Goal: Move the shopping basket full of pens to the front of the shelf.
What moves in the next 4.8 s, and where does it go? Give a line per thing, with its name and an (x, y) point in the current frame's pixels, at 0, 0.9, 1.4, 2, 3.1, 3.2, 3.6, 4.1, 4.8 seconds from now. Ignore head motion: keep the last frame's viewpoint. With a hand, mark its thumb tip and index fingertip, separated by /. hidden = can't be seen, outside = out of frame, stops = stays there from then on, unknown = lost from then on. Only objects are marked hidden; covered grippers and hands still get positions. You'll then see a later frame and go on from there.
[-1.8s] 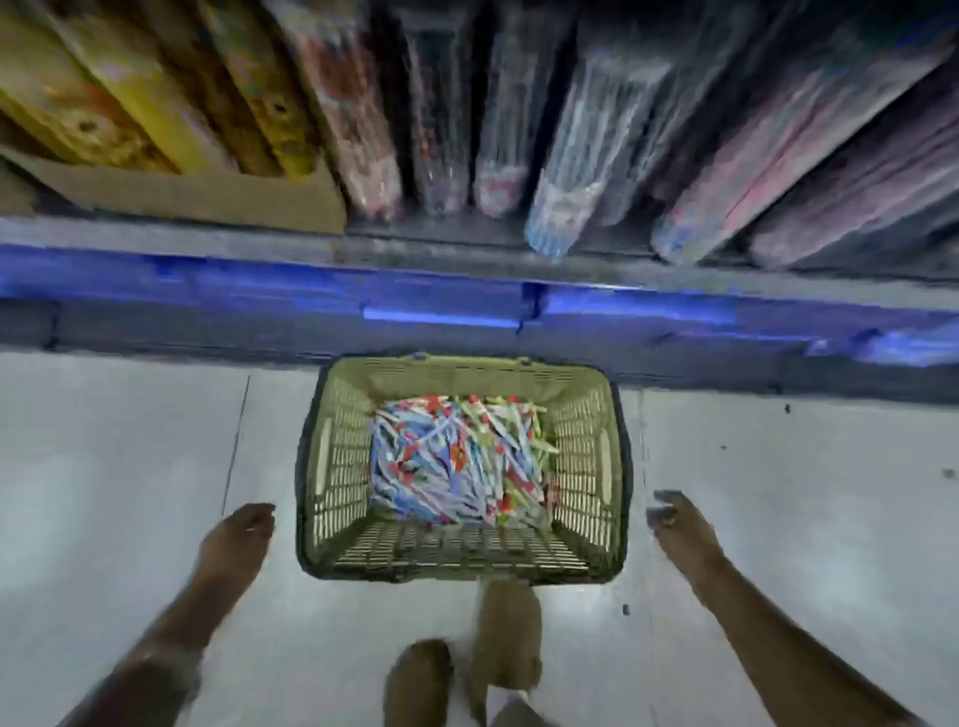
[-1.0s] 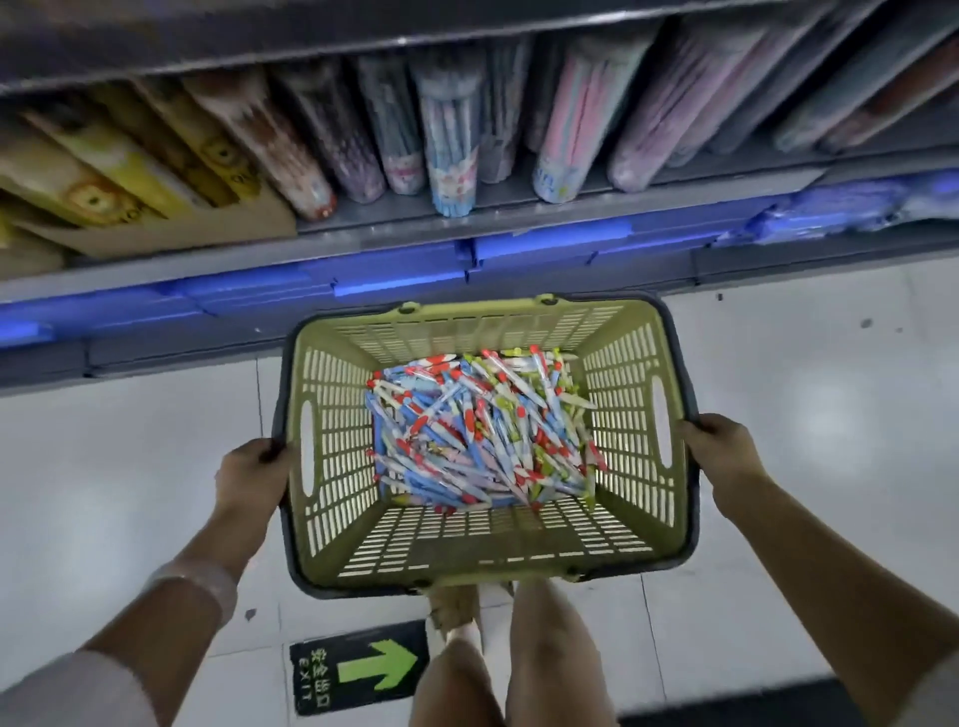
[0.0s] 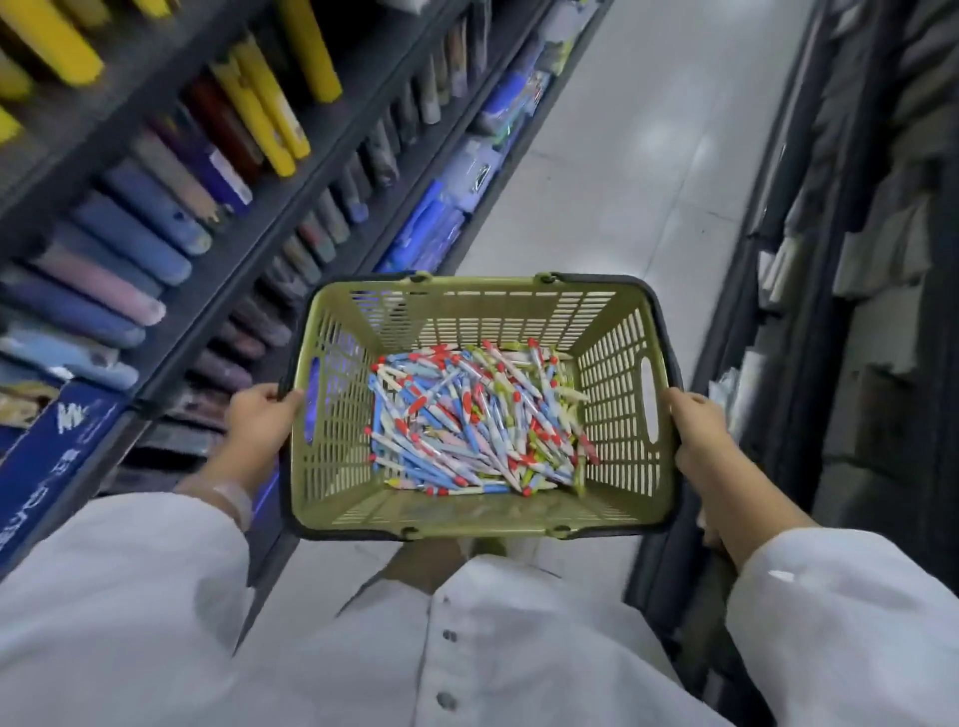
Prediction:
green shopping basket of pens: (479, 409) (739, 35) outside outside outside outside outside outside outside
left hand: (301, 390)/(301, 394) outside outside outside outside outside outside outside outside
right hand: (661, 394)/(658, 399) (884, 19)/(871, 34) outside outside outside outside outside outside outside

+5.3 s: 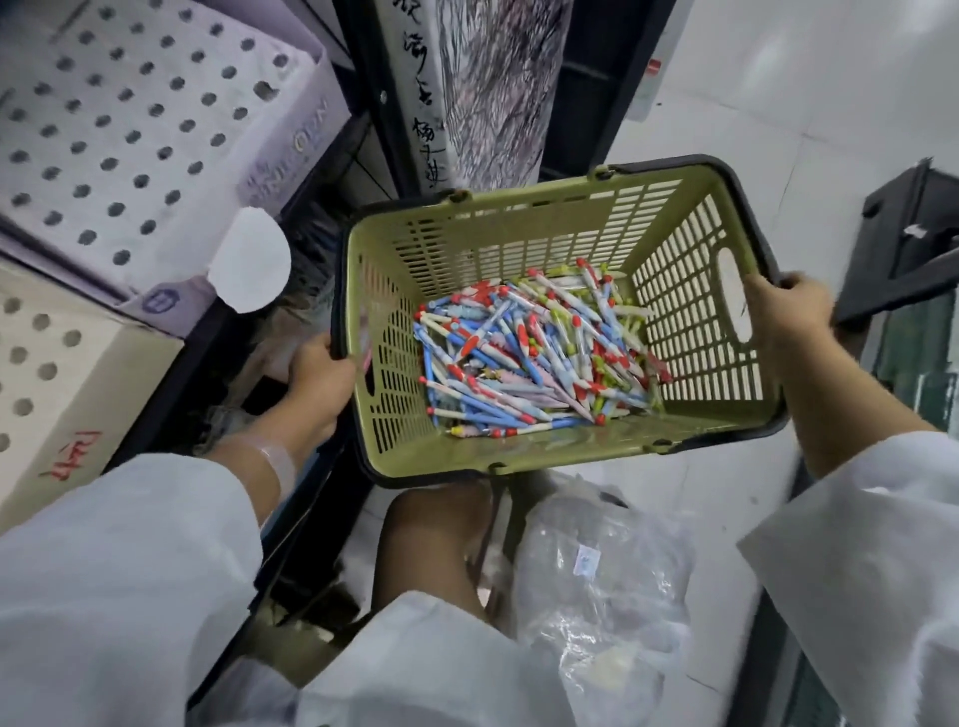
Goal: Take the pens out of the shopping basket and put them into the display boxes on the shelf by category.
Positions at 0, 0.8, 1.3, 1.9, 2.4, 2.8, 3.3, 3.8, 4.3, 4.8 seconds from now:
green shopping basket of pens: (551, 330) (561, 312) (556, 298) stops
light blue unicorn pen: hidden hidden hidden hidden (487, 327) (461, 316) (410, 323) (401, 319) (423, 328) (178, 558)
blue and white pen with red ball top: hidden hidden hidden (498, 264) (504, 218) (481, 298) (422, 307) (414, 304) (431, 298) (207, 514)
white pen with pink-red cap: hidden hidden hidden hidden (505, 311) (472, 307) (417, 314) (410, 313) (433, 321) (200, 537)
white pen with red cap and blue charm: hidden hidden hidden hidden hidden hidden hidden hidden (454, 310) (228, 497)
left hand: (363, 344)/(367, 345) (374, 328)/(376, 325) (467, 295)/(458, 282) (504, 294)/(486, 288) (509, 295)/(514, 299) (478, 286)/(484, 287) (431, 302)/(430, 295) (423, 301)/(424, 300) (449, 301)/(458, 295) (206, 499)/(200, 479)
right hand: (749, 275)/(750, 283) (534, 298)/(533, 288) (507, 335)/(518, 274) (516, 289)/(505, 281) (494, 252)/(490, 266) (483, 327)/(511, 341) (474, 331)/(493, 325) (481, 329)/(500, 322) (456, 346)/(495, 355) (155, 475)/(143, 488)

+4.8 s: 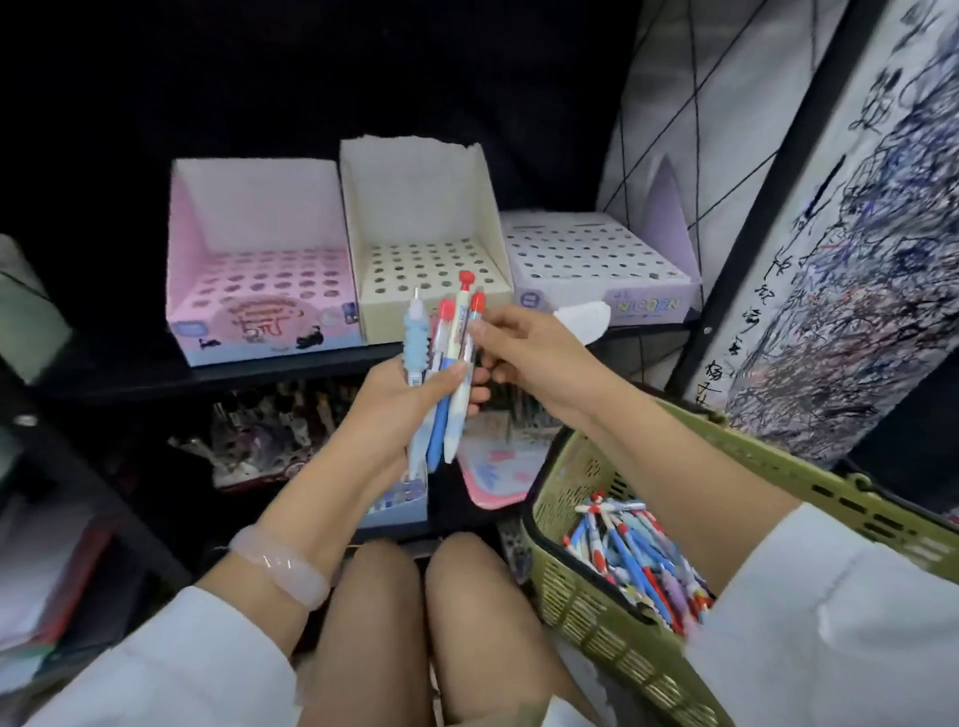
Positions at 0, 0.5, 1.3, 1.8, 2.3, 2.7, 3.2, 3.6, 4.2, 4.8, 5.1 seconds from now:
light blue unicorn pen: (415, 375) (177, 301) (73, 292) (122, 248) (251, 219) (250, 226) (246, 225) (181, 236) (84, 271) (89, 254) (221, 188)
blue and white pen with red ball top: (451, 370) (226, 291) (124, 291) (181, 237) (387, 166) (374, 169) (362, 181) stops
white pen with pink-red cap: (433, 378) (204, 303) (102, 302) (152, 263) (273, 234) (271, 232) (266, 233) (218, 213) (230, 182) (225, 210) (225, 210)
white pen with red cap and blue charm: (463, 378) (248, 271) (203, 213) stops
left hand: (462, 361)/(471, 352) (240, 276)/(243, 288) (124, 270)/(132, 264) (170, 221)/(185, 215) (279, 199)/(292, 211) (283, 207)/(293, 214) (277, 203)/(289, 202) (214, 205)/(235, 214) (110, 236)/(124, 240) (120, 226)/(136, 233) (253, 194)/(270, 200)
right hand: (469, 324)/(454, 327) (254, 210)/(257, 232) (196, 195)/(221, 227) (163, 187)/(170, 216) (389, 138)/(391, 151) (370, 140)/(380, 154) (293, 131)/(309, 150) (233, 141)/(220, 159) (226, 136)/(238, 147) (221, 165)/(220, 168) (215, 152)/(220, 172)

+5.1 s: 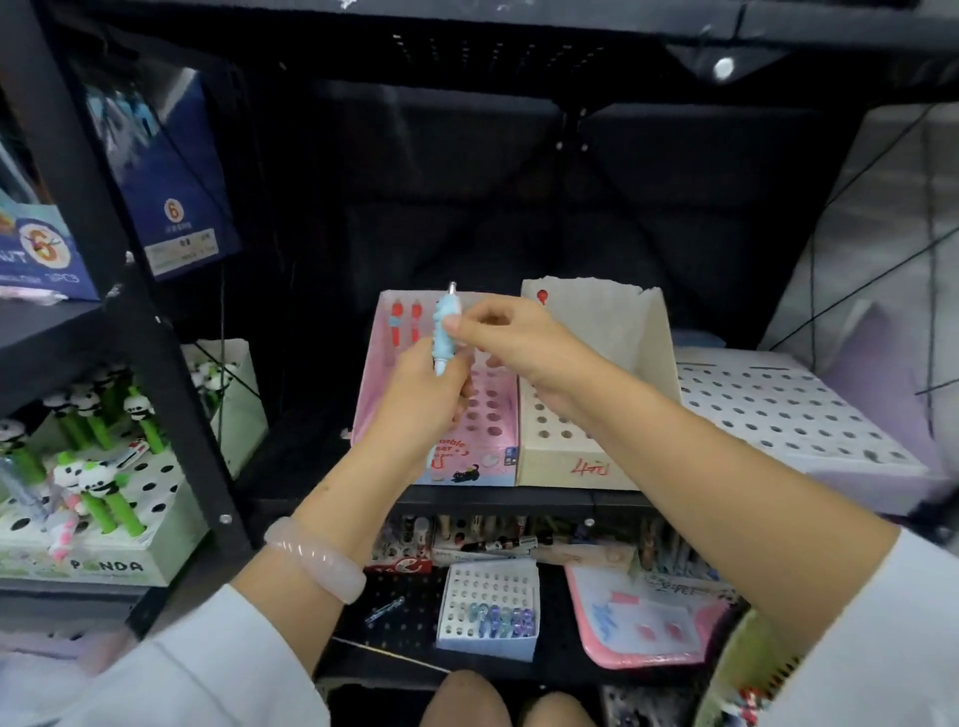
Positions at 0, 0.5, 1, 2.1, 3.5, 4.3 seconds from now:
light blue unicorn pen: (444, 352) (743, 294) (684, 330) stops
blue and white pen with red ball top: hidden hidden hidden hidden (940, 694) (730, 444)
white pen with pink-red cap: hidden hidden hidden hidden outside (618, 517)
white pen with pink-red cap and pale blue grip: hidden hidden hidden hidden (876, 682) (616, 456)
left hand: (460, 347)/(476, 356) (637, 351)/(630, 328) (634, 355)/(629, 331) outside/(845, 688) outside/(897, 723) (630, 488)/(649, 503)
right hand: (442, 318)/(444, 336) (765, 260)/(766, 261) (689, 310)/(695, 313) outside (890, 663)/(834, 671) (704, 422)/(705, 441)

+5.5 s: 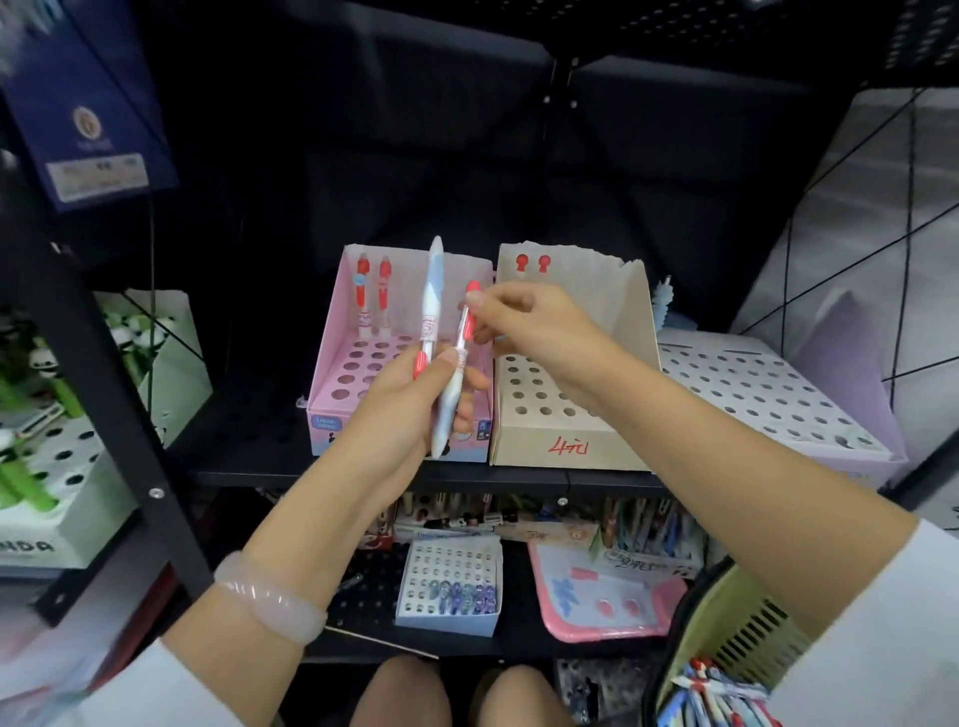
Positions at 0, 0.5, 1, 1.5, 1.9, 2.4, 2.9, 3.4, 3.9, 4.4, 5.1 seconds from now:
white pen with pink-red cap: (456, 369) (399, 277) (384, 313) stops
white pen with pink-red cap and pale blue grip: (430, 307) (256, 302) (260, 326) (262, 318) (368, 242) (384, 279) (381, 306) (377, 320) stops
left hand: (457, 345)/(475, 353) (289, 343)/(302, 348) (260, 355)/(282, 350) (299, 313)/(329, 311) (277, 336)/(306, 315) (325, 377)/(337, 347) (325, 380)/(333, 347) (325, 383)/(336, 352) (316, 394)/(338, 346) (633, 491)/(654, 472) (759, 680)/(764, 672)
right hand: (464, 293)/(457, 315) (400, 230)/(412, 241) (380, 294)/(392, 304) (332, 342)/(332, 349) (421, 216)/(425, 204) (391, 235)/(396, 219) (384, 273)/(387, 257) (371, 289)/(383, 297) (380, 309)/(396, 296) (674, 484)/(660, 485) outside/(725, 711)

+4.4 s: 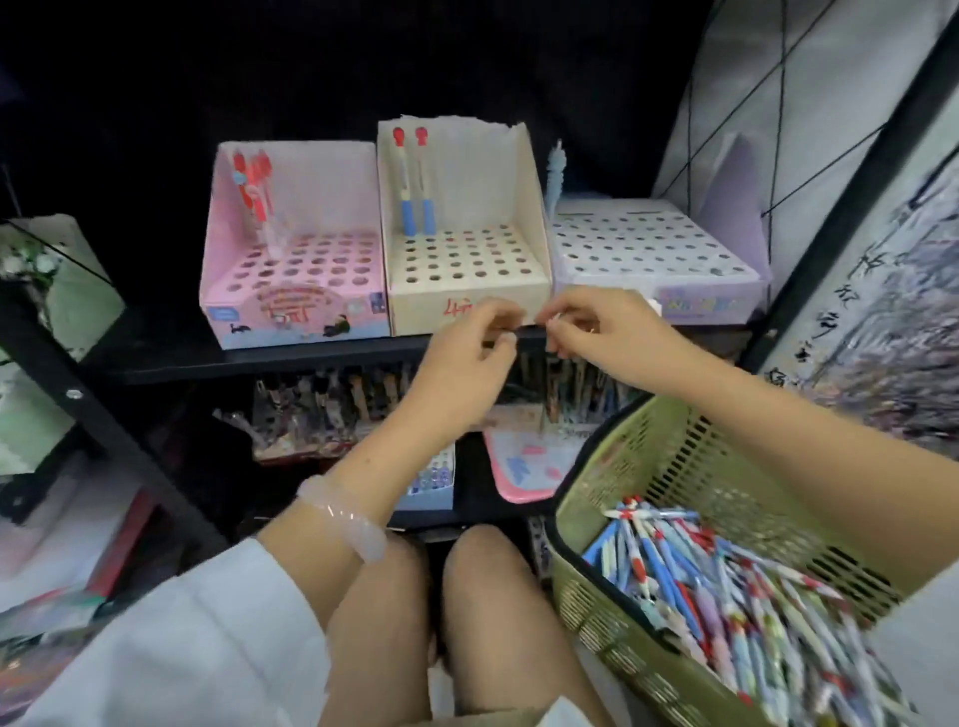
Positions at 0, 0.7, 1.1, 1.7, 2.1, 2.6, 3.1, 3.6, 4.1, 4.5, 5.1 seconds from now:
blue pen with red and white grip: hidden hidden hidden (730, 434) (668, 367) (533, 292) (313, 151) (298, 157) (295, 191) stops
red and light blue pen with red ball top: hidden hidden hidden (685, 528) (633, 476) (489, 411) (231, 335) (183, 341) (181, 339) (249, 300) (463, 153)
bunch of blue and white pens with red ball tops: hidden hidden (646, 549) (687, 469) (637, 405) (495, 338) (189, 270) (142, 278) (140, 275) (197, 245) (332, 235)
left hand: (509, 331)/(529, 313) (655, 489)/(663, 486) (651, 490)/(659, 482) (714, 482)/(728, 487) (677, 432)/(659, 446) (527, 361)/(512, 374) (221, 268)/(245, 285) (170, 277)/(204, 295) (170, 274)/(202, 289) (228, 240)/(259, 252) (343, 225)/(356, 231)
right hand: (548, 321)/(535, 324) (611, 562)/(654, 535) (648, 547)/(654, 551) (689, 439)/(665, 442) (700, 351)/(659, 354) (548, 230)/(541, 246) (300, 108)/(323, 117) (280, 108)/(304, 121) (285, 158)/(304, 160) (229, 221)/(249, 253) (459, 103)/(477, 111)

